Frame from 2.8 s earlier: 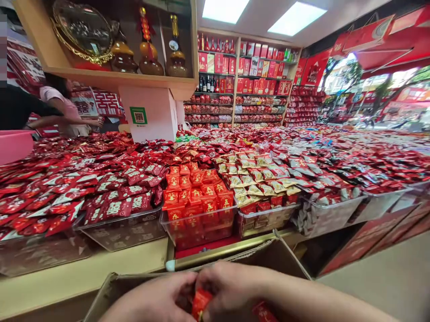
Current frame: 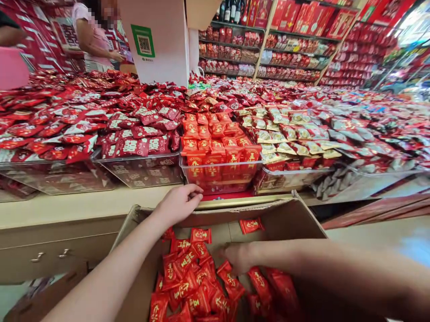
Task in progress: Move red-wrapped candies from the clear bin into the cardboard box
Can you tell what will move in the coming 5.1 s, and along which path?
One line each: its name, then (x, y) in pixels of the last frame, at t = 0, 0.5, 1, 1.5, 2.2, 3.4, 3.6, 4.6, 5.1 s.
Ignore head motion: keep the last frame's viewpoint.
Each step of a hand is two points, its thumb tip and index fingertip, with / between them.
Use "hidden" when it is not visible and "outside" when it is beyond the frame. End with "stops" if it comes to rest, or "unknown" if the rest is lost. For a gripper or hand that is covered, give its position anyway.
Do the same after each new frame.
red candy packet with gold lettering: hidden (213, 251) (219, 197) (212, 190) (207, 189) (226, 111) (226, 114) hidden hidden
left hand: (201, 194)/(203, 193) (204, 193)/(206, 191) (220, 198)/(226, 189) (208, 179)/(207, 168) (220, 188)/(195, 161) unknown
right hand: (232, 277)/(224, 267) (221, 271)/(219, 253) (226, 182)/(231, 185) (232, 199)/(225, 199) (219, 202)/(221, 195) (228, 110)/(230, 113) (230, 116)/(234, 118) unknown

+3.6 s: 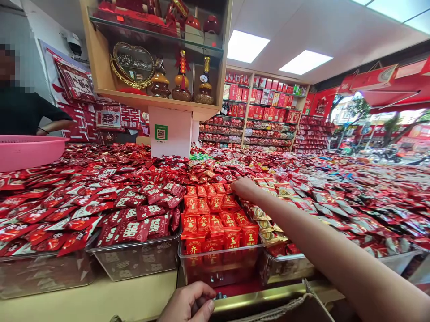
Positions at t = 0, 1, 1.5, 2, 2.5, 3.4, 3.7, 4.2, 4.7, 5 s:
red candy packet with gold lettering: hidden hidden hidden hidden (226, 306) (226, 296) (222, 305) outside outside outside

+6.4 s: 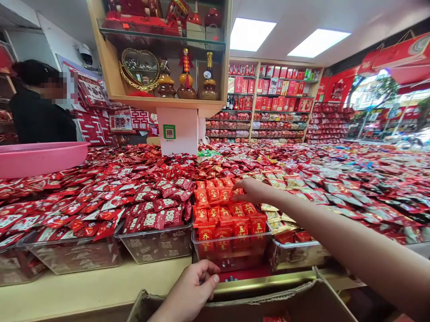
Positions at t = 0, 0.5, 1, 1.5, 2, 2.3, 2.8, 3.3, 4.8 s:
red candy packet with gold lettering: hidden hidden hidden hidden outside (236, 294) (237, 277) (235, 281) (237, 208)
left hand: (219, 274)/(221, 276) (220, 273)/(221, 276) (220, 272)/(221, 275) (221, 275)/(221, 275) (213, 259)/(224, 273) (246, 289)/(256, 292) (229, 267)/(234, 261) (242, 280)/(236, 261) (232, 281)/(230, 282)
right hand: (235, 198)/(233, 190) (233, 201)/(227, 193) (233, 210)/(228, 206) unknown

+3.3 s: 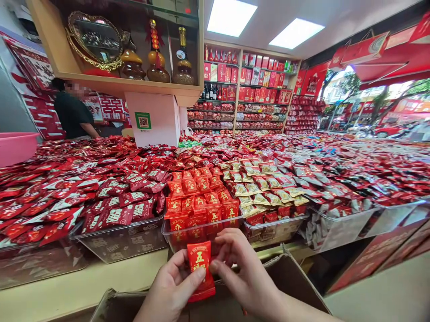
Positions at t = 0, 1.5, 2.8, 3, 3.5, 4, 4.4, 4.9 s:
red candy packet with gold lettering: (200, 270) (210, 199) hidden hidden hidden hidden hidden hidden
red candy packet with gold lettering: hidden hidden (201, 302) (202, 283) (201, 277) (200, 274) (213, 227) (223, 195)
left hand: (207, 268)/(205, 250) (200, 270)/(200, 271) (212, 284)/(200, 284) (195, 256)/(199, 262) (195, 269)/(199, 258) (205, 265)/(201, 252) (189, 251)/(192, 245) (207, 275)/(205, 275)
right hand: (213, 268)/(213, 248) (222, 195)/(213, 199) outside (204, 299)/(205, 318) (209, 281)/(212, 281) (207, 286)/(206, 261) (228, 238)/(220, 237) (231, 198)/(229, 200)

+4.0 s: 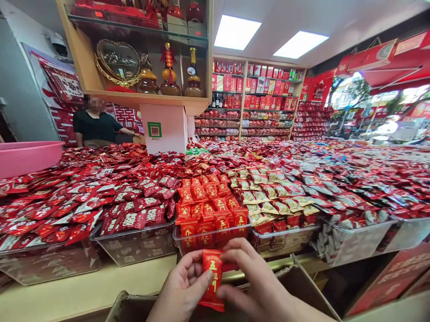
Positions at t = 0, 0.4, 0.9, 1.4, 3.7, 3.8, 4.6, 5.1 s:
red candy packet with gold lettering: (212, 280) (224, 233) (232, 202) (230, 201) (234, 202) stops
red candy packet with gold lettering: hidden hidden hidden hidden hidden outside (229, 306) (217, 282)
left hand: (217, 271)/(212, 258) (202, 255)/(203, 250) (218, 282)/(216, 281) (219, 290)/(217, 290) outside outside outside/(243, 297) (217, 277)/(208, 249)
right hand: (219, 291)/(217, 267) (239, 244)/(231, 243) (240, 205)/(238, 208) (247, 204)/(238, 210) unknown

